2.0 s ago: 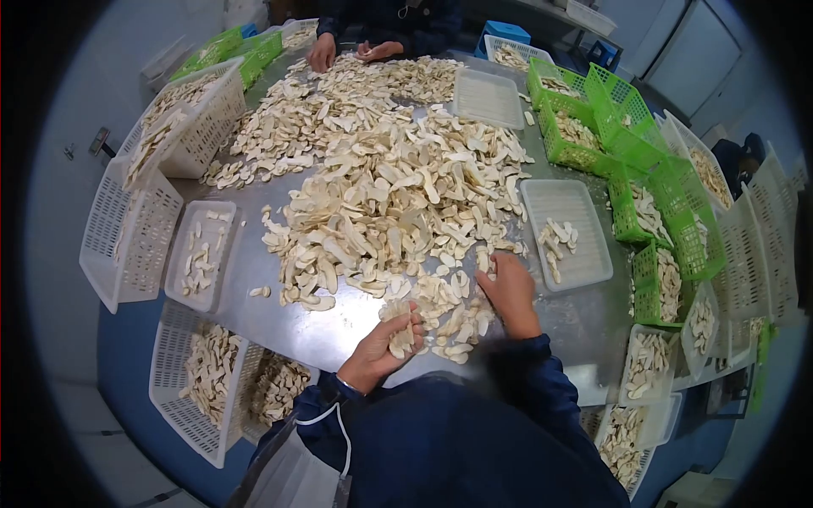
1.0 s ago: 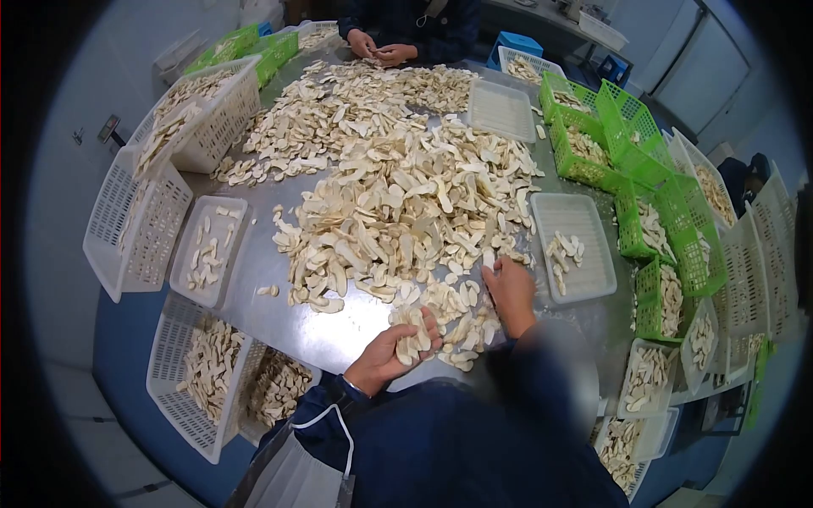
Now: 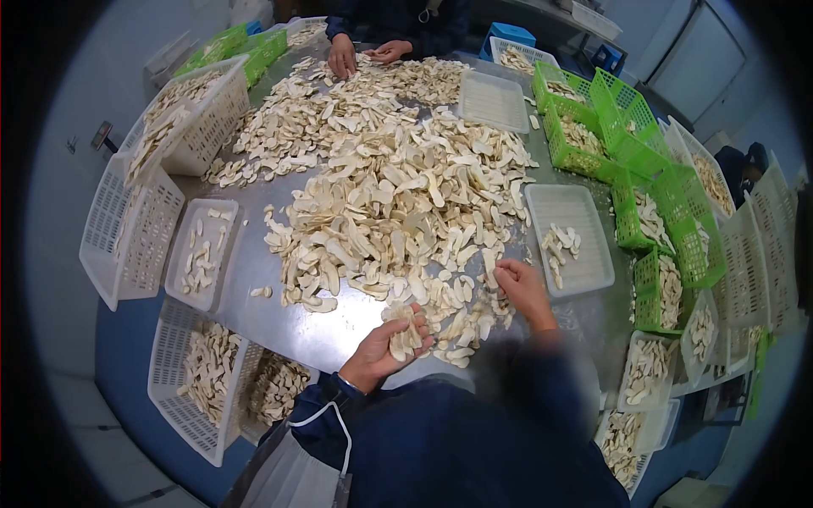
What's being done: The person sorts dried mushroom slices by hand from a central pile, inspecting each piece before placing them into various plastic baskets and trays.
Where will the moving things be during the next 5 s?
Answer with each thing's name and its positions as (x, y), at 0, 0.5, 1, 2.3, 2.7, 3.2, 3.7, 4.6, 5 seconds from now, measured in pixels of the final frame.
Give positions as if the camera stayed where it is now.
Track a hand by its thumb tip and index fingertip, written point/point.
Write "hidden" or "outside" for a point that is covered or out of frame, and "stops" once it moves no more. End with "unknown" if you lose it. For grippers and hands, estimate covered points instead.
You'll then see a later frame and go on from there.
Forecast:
large handful of mushroom slices: (403, 333) (401, 333) (400, 334) (408, 326) (408, 329) (385, 320) (390, 326) (435, 324) (439, 328)
flat pale mushroom slice: (489, 262) (484, 269) (485, 293) (427, 323) hidden hidden hidden hidden hidden
left hand: (405, 323)/(417, 307) (402, 321)/(415, 305) (402, 320)/(416, 307) (420, 312)/(426, 301) (413, 324)/(426, 301) (387, 311)/(393, 292) (396, 319)/(405, 302) (453, 335)/(458, 313) (451, 331)/(460, 311)
right hand: (495, 271)/(493, 269) (481, 282)/(480, 284) (476, 294)/(472, 279) (432, 336)/(432, 321) (427, 347)/(427, 340) (510, 290)/(508, 274) (508, 304)/(509, 297) (470, 315)/(467, 313) (611, 341)/(603, 337)

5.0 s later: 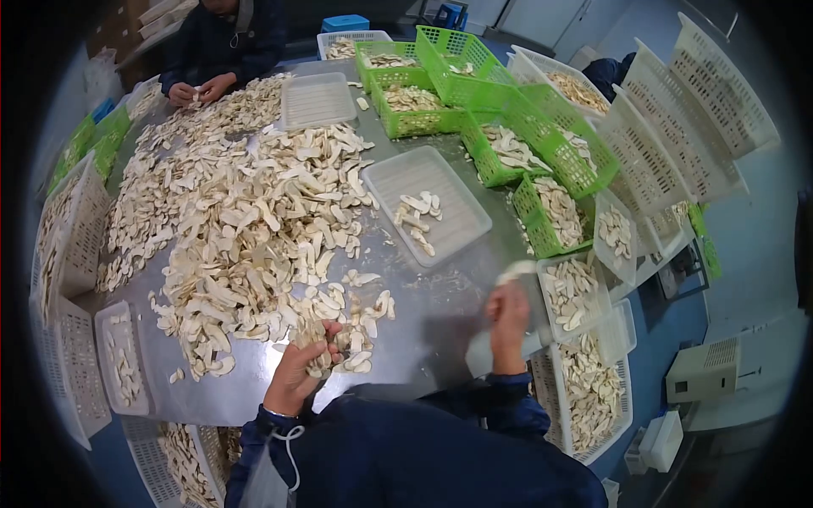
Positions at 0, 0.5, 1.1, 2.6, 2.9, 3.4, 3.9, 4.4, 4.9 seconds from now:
large handful of mushroom slices: (314, 348) (242, 369) (166, 467) hidden hidden hidden hidden hidden hidden
small handful of mushroom slices: hidden hidden hidden hidden hidden (337, 336) (326, 335) (306, 359) (297, 361)
left hand: (324, 347)/(328, 324) (237, 359)/(240, 343) (154, 466)/(155, 451) (314, 376)/(308, 365) (331, 365)/(325, 350) (342, 339)/(343, 340) (297, 319)/(324, 312) (300, 339)/(311, 337) (299, 339)/(309, 333)
right hand: (506, 286)/(497, 285) (295, 370)/(287, 359) outside (362, 371)/(349, 353) (382, 337)/(379, 321) (391, 325)/(390, 315) (354, 327)/(347, 325) (381, 312)/(380, 295) (346, 325)/(346, 296)

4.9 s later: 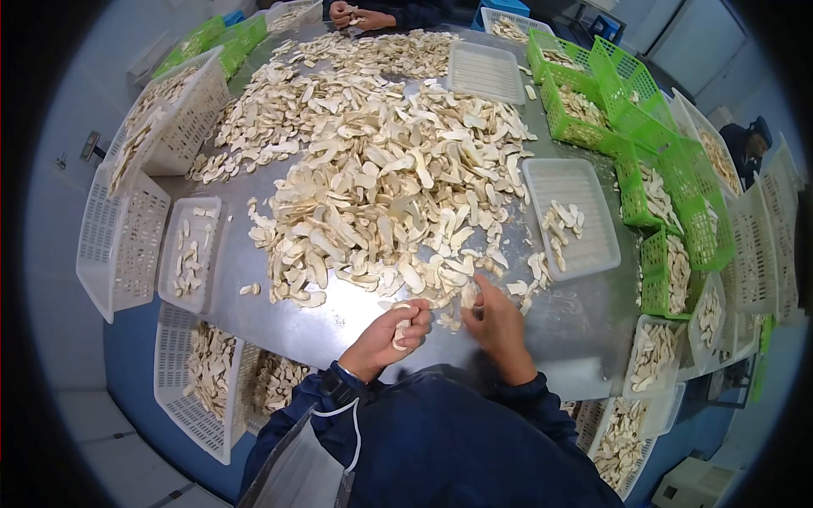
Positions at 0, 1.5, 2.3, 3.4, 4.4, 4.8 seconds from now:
small handful of mushroom slices: (401, 326) (404, 325) (399, 326) (400, 305) (405, 311) (392, 313)
yellowish mushroom slice: hidden hidden (503, 302) (437, 310) (437, 316) hidden
right hand: (464, 309)/(477, 281) (522, 284)/(529, 262) (512, 290)/(502, 290) (450, 325)/(445, 307) (448, 331)/(445, 329) (539, 188)/(532, 179)

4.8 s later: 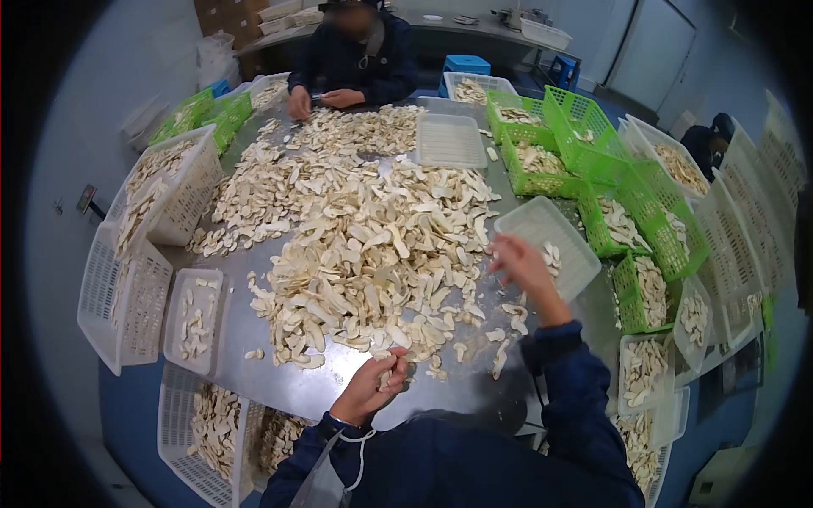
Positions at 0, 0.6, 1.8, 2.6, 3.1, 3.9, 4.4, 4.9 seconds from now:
small handful of mushroom slices: (384, 366) (345, 347) (371, 364) (388, 360) (400, 355) (399, 355) (382, 355) (369, 353)
broad pale mushroom slice: hidden hidden hidden (466, 333) (427, 361) (425, 358) hidden hidden
left hand: (392, 357)/(404, 350) (346, 339)/(358, 327) (375, 352)/(385, 345) (400, 362)/(406, 357) (419, 359)/(422, 358) (415, 353)/(419, 357) (394, 356)/(399, 353) (381, 355)/(385, 349)
right hand: (497, 245)/(492, 237) (381, 386)/(381, 381) (462, 332)/(464, 314) (476, 333)/(474, 325) (434, 367)/(433, 341) (435, 367)/(436, 367) (569, 301)/(561, 304) (492, 333)/(491, 329)

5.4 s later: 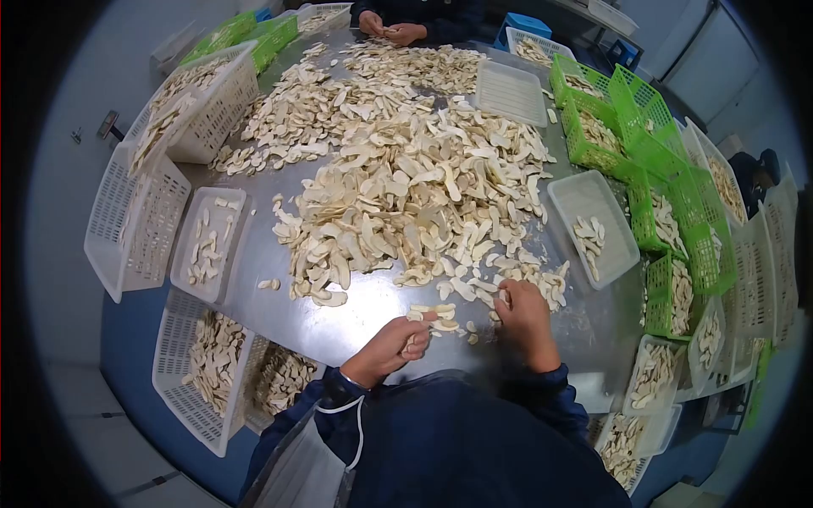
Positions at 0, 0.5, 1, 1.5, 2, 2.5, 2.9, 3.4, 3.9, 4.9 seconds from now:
small handful of mushroom slices: (412, 329) (386, 313) (395, 311) (419, 304) (418, 310) (419, 314) (425, 319) (426, 329) (430, 331) (424, 317)
long narrow mushroom slice: (433, 309) (433, 309) (440, 306) (443, 301) (443, 309) (445, 316) (452, 318) (456, 328) (459, 331) (452, 313)
left hand: (426, 324)/(437, 318) (399, 313)/(407, 309) (415, 315)/(418, 306) (440, 309)/(442, 307) (441, 314)/(441, 310) (443, 323)/(444, 318) (445, 330)/(447, 325) (448, 345)/(450, 338) (449, 344)/(452, 339) (447, 327)/(448, 325)
right hand: (495, 301)/(501, 289) (484, 291)/(487, 274) (459, 318)/(462, 308) (458, 317)/(457, 314) (447, 322)/(448, 312) (445, 330)/(447, 323) (447, 333)/(447, 325) (448, 347)/(447, 337) (450, 346)/(449, 338) (449, 328)/(450, 327)

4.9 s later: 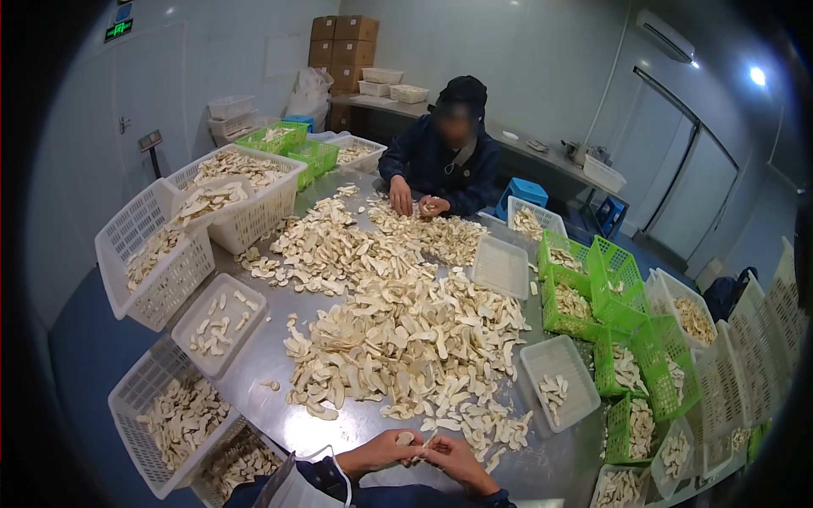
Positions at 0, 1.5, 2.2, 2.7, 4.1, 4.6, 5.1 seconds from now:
small handful of mushroom slices: (405, 439) (407, 432) (413, 424) (404, 423) (397, 431) (396, 434) (404, 438)
long narrow mushroom slice: (428, 441) (428, 435) (433, 431) (423, 422) hidden hidden hidden
left hand: (424, 449)/(424, 449) (426, 440)/(426, 441) (434, 432)/(429, 431) (417, 424)/(422, 421) (405, 423)/(414, 425) (403, 424)/(401, 434) (412, 428)/(420, 430)
right hand: (424, 451)/(425, 452) (426, 445)/(426, 442) (429, 439)/(436, 433) (440, 436)/(443, 431) (511, 405)/(516, 396) (454, 384)/(452, 375) (496, 386)/(503, 372)

